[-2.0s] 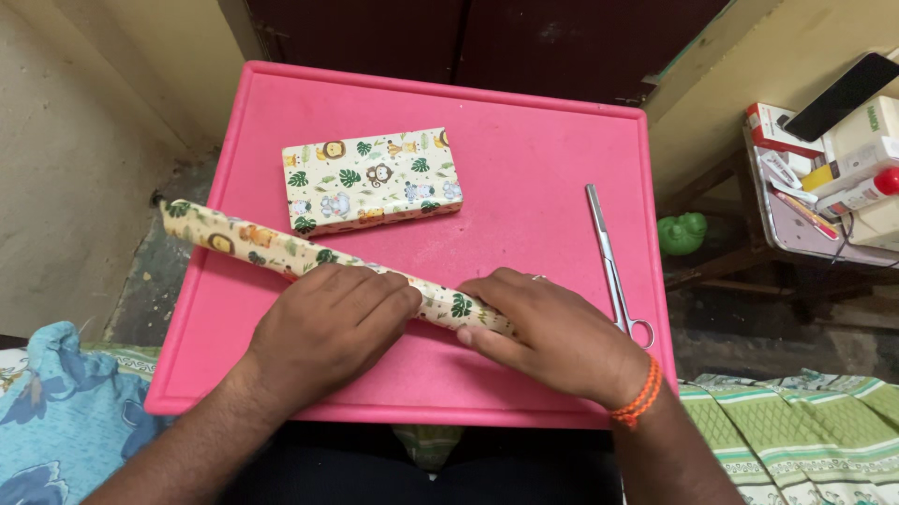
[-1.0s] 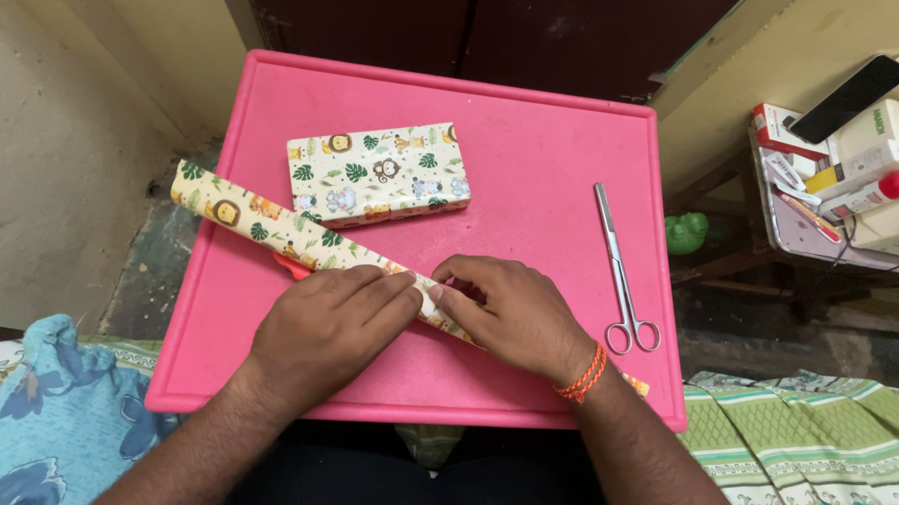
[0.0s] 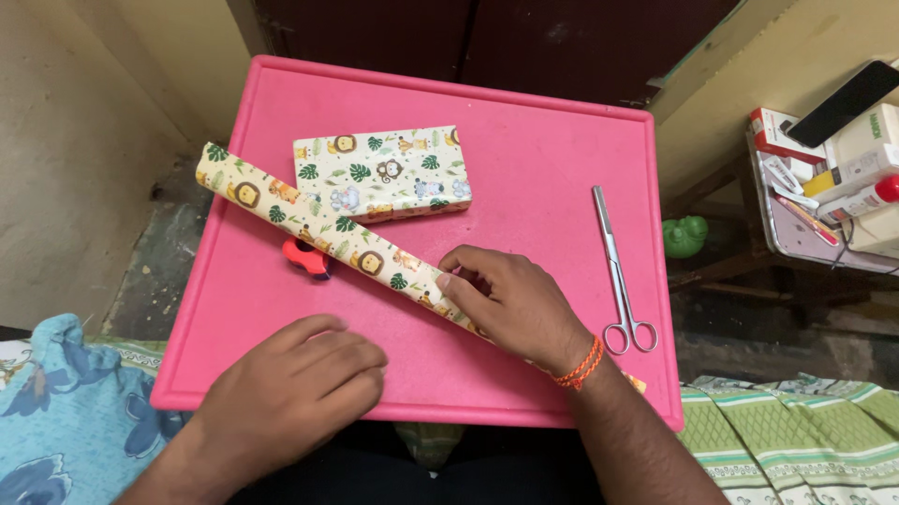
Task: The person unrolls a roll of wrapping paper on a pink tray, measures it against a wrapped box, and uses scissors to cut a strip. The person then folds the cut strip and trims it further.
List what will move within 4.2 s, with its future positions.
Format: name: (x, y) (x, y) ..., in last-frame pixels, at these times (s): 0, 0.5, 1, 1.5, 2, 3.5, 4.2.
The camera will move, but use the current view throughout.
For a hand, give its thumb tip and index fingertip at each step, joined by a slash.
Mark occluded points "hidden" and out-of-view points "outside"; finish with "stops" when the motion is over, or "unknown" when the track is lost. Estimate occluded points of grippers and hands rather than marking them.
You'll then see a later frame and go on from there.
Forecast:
roll of animal-print wrapping paper: (407, 275) (392, 252) (407, 215) (431, 208) (508, 223) (499, 291) (513, 283)
left hand: (356, 400)/(370, 377) (312, 380)/(330, 350) (328, 395)/(325, 379) (365, 400)/(329, 395) (437, 407)/(413, 338) (426, 332)/(439, 283) (403, 337)/(402, 261)
right hand: (442, 280)/(442, 283) (463, 277)/(456, 270) (498, 299)/(468, 265) (492, 328)/(487, 255) (496, 298)/(497, 233) (527, 329)/(542, 271) (574, 304)/(574, 254)

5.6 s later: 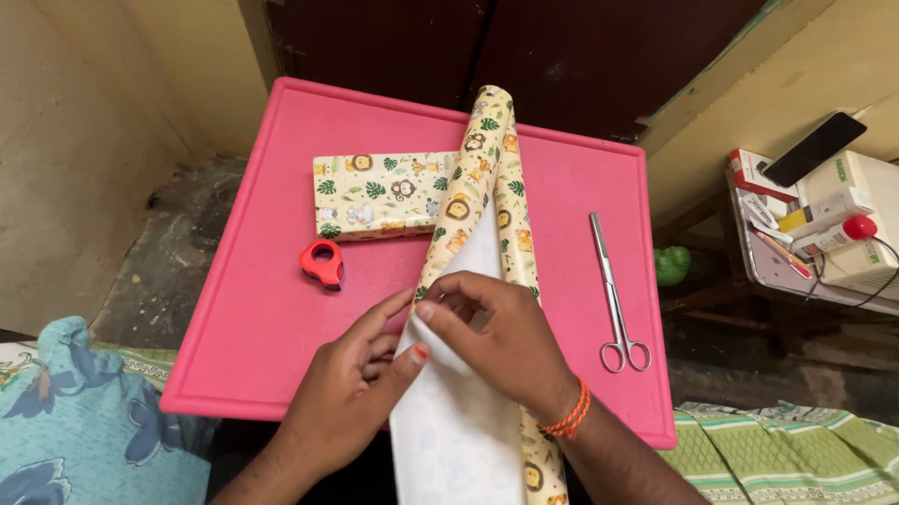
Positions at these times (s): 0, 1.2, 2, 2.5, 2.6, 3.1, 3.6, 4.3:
roll of animal-print wrapping paper: (480, 288) (478, 291) (473, 293) (500, 284) (505, 283) (503, 279) (497, 275) (506, 270)
left hand: (420, 352)/(412, 295) (441, 357)/(425, 284) (347, 336)/(346, 267) (492, 389)/(513, 333) (519, 391)/(515, 339) (532, 358)/(527, 278) (534, 354)/(524, 264) (532, 354)/(530, 259)
right hand: (425, 311)/(430, 303) (463, 291)/(462, 307) (609, 281)/(618, 249) (570, 305)/(594, 268) (567, 313)/(595, 269) (547, 238)/(576, 184) (556, 175)/(573, 127) (534, 296)/(541, 243)

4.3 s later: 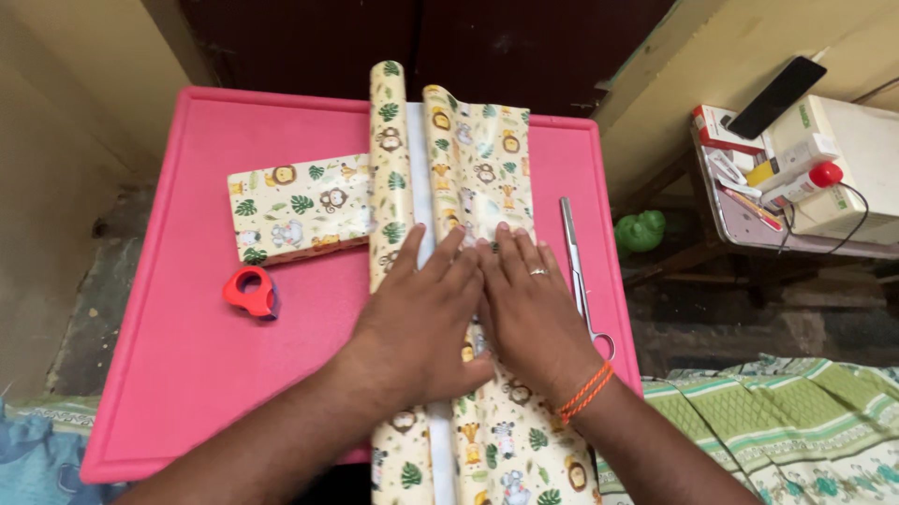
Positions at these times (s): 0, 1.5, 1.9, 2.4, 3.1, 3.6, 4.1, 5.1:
roll of animal-print wrapping paper: (449, 274) (448, 282) (454, 294) (451, 299) (449, 314) stops
steel scissors: (579, 283) (610, 299) (639, 343) outside outside outside outside outside
left hand: (482, 359)/(472, 259) (495, 365)/(485, 289) (514, 419)/(491, 320) (505, 462)/(500, 311) (516, 471)/(486, 384) outside/(507, 478) outside/(516, 502) outside
right hand: (483, 295)/(484, 239) (615, 355)/(630, 332) (657, 406)/(655, 395) outside outside outside outside outside

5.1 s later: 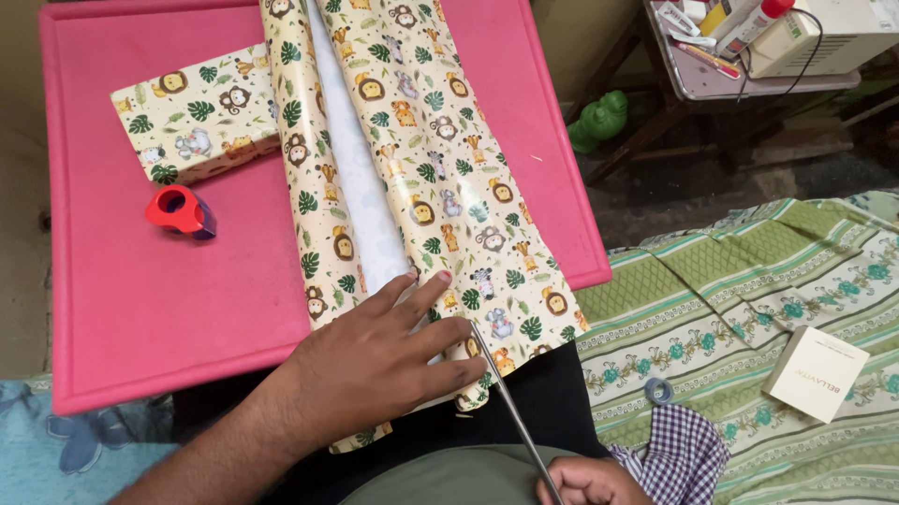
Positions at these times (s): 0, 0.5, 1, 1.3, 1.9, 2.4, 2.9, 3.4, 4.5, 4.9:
steel scissors: (515, 414) (512, 394) (502, 385) (496, 380) (488, 361) (484, 343) (487, 339) (480, 333) (471, 318) (472, 309)
left hand: (443, 379)/(476, 355) (439, 382)/(476, 361) (440, 383)/(471, 360) (440, 382)/(470, 359) (438, 391)/(465, 368) (440, 396)/(464, 375) (438, 397)/(458, 375) stops

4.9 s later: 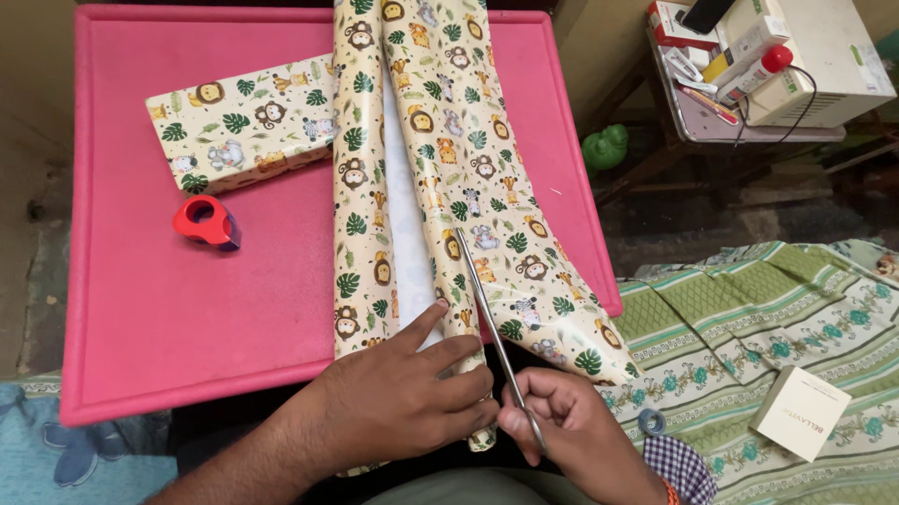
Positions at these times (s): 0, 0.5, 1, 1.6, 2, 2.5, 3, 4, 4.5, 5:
roll of animal-print wrapping paper: (405, 213) (402, 216) (403, 216) (401, 209) (402, 214) (397, 209) (398, 199) stops
steel scissors: (494, 332) (492, 322) (492, 307) (485, 277) (481, 260) (479, 246) (475, 225) (466, 189) (459, 165) (453, 151)
left hand: (465, 426)/(484, 402) (468, 431)/(481, 405) (465, 429)/(487, 412) (473, 425)/(470, 408) (466, 430)/(471, 408) (465, 423)/(475, 409) (463, 414)/(478, 403) (460, 403)/(479, 382) (460, 399)/(476, 384) (459, 395)/(474, 386)
right hand: (505, 412)/(510, 421) (497, 401)/(505, 413) (500, 380)/(504, 392) (494, 349)/(498, 364) (488, 335)/(490, 347) (486, 311)/(485, 327) (480, 282)/(473, 298) (467, 242)/(462, 258) (463, 222)/(459, 236) (456, 203)/(453, 216)

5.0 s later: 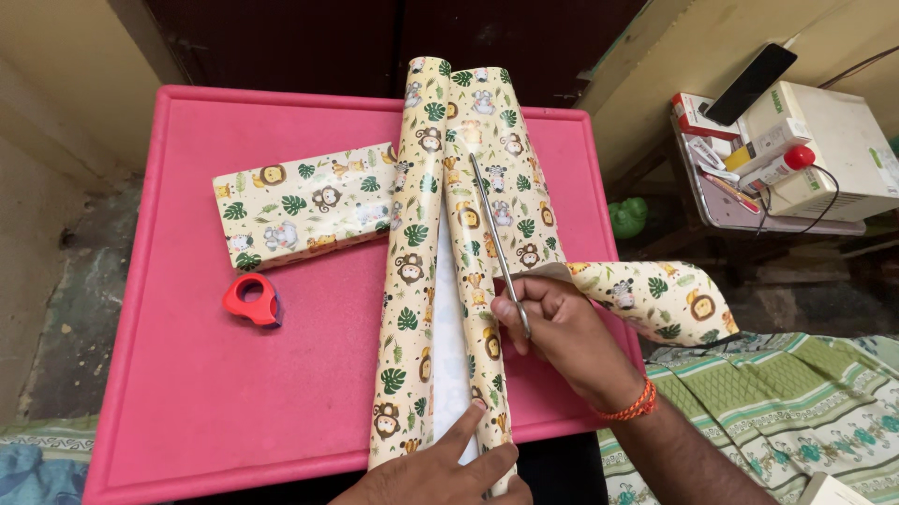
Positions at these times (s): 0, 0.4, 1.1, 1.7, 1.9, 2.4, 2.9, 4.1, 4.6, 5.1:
roll of animal-print wrapping paper: (435, 278) (434, 278) (434, 275) (434, 277) (433, 278) (433, 281) (432, 277) (424, 283) (444, 297) (427, 300)
steel scissors: (499, 250) (494, 233) (490, 210) (486, 187) (486, 181) (481, 159) (487, 159) (565, 354) (549, 336) (549, 336)
left hand: (487, 498)/(502, 489) (485, 485)/(498, 468) (476, 474)/(491, 455) (478, 473)/(497, 454) (477, 477)/(494, 458) (483, 476)/(502, 455) (479, 471)/(495, 450) (508, 498)/(540, 473) (433, 452)/(382, 333) (393, 436)/(377, 314)
right hand: (499, 301)/(493, 311) (496, 283)/(491, 299) (488, 257)/(487, 278) (483, 227)/(489, 251) (481, 222)/(484, 246) (478, 203)/(483, 230) (490, 192)/(494, 225) (591, 418)/(597, 383) (510, 381)/(508, 341) (444, 394)/(440, 331)

